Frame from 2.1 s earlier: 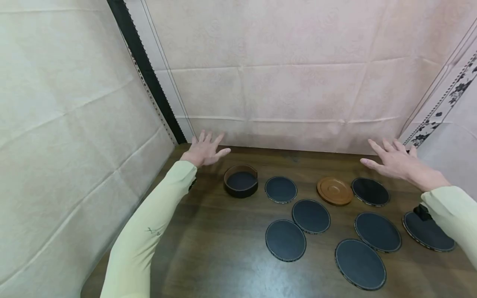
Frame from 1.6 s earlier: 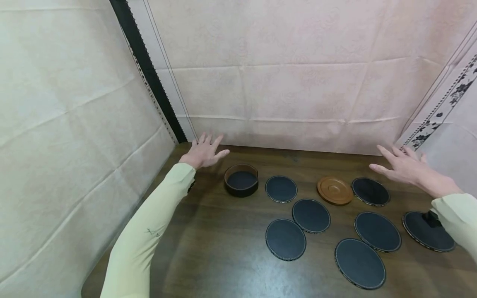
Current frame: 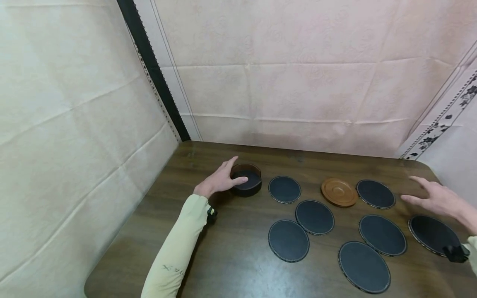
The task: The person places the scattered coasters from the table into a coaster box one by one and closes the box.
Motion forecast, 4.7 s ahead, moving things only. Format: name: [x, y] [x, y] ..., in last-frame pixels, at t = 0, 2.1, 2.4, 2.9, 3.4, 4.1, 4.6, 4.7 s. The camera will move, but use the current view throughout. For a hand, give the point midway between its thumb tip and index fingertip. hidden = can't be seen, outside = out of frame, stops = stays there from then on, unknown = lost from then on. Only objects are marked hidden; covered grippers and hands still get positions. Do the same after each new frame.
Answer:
round black coaster: [434, 236] hidden hidden hidden [426, 214] [380, 190] [348, 183] [342, 182]

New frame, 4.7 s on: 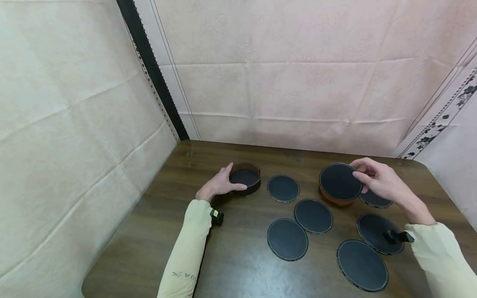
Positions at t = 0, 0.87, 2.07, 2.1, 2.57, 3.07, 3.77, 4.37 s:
round black coaster: [341, 181] [314, 178] [269, 165] [268, 165] [258, 166] [251, 167] [246, 173] [244, 178]
right hand: [350, 170] [321, 166] [278, 157] [277, 156] [266, 158] [258, 159] [253, 167] [253, 172]

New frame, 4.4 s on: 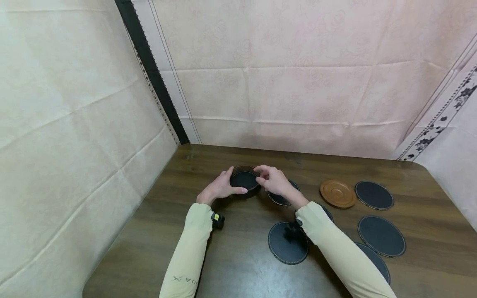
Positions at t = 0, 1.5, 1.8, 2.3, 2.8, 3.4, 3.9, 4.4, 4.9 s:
right hand: [253, 175] [291, 190] [301, 192] [322, 197] [345, 206] [360, 222] [367, 225] [368, 222] [371, 222]

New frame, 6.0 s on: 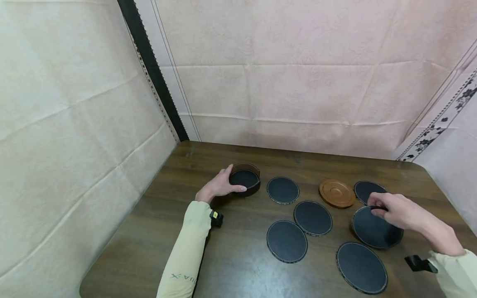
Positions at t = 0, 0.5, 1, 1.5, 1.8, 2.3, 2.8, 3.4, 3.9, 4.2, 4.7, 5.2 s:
round black coaster: [377, 227] [367, 218] [349, 208] [327, 200] [319, 198] [306, 191] [294, 183] [279, 176] [266, 171] [259, 169] [251, 171] [244, 174]
right hand: [368, 212] [362, 206] [348, 196] [330, 189] [322, 187] [311, 180] [300, 172] [285, 167] [272, 162] [266, 161] [257, 161] [250, 165]

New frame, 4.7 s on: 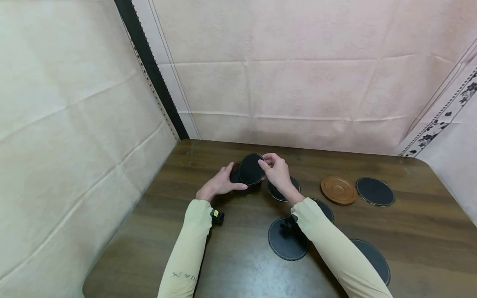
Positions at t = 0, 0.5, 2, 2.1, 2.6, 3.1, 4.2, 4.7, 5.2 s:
right hand: [258, 159] [250, 163] [290, 162] [297, 162] [335, 164] [362, 171] [377, 182] [378, 192] [385, 182]

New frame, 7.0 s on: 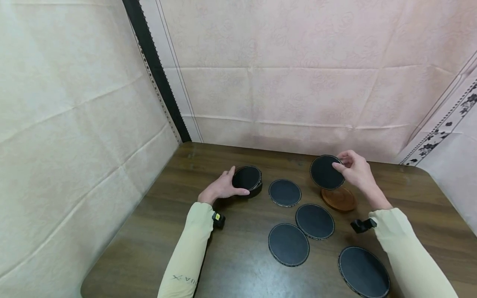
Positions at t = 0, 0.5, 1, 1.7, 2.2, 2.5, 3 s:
round black coaster: [328, 172] [308, 170] [289, 169] [274, 173] [264, 173] [259, 172] [252, 176]
right hand: [334, 160] [313, 158] [294, 157] [278, 162] [270, 161] [265, 162] [257, 165]

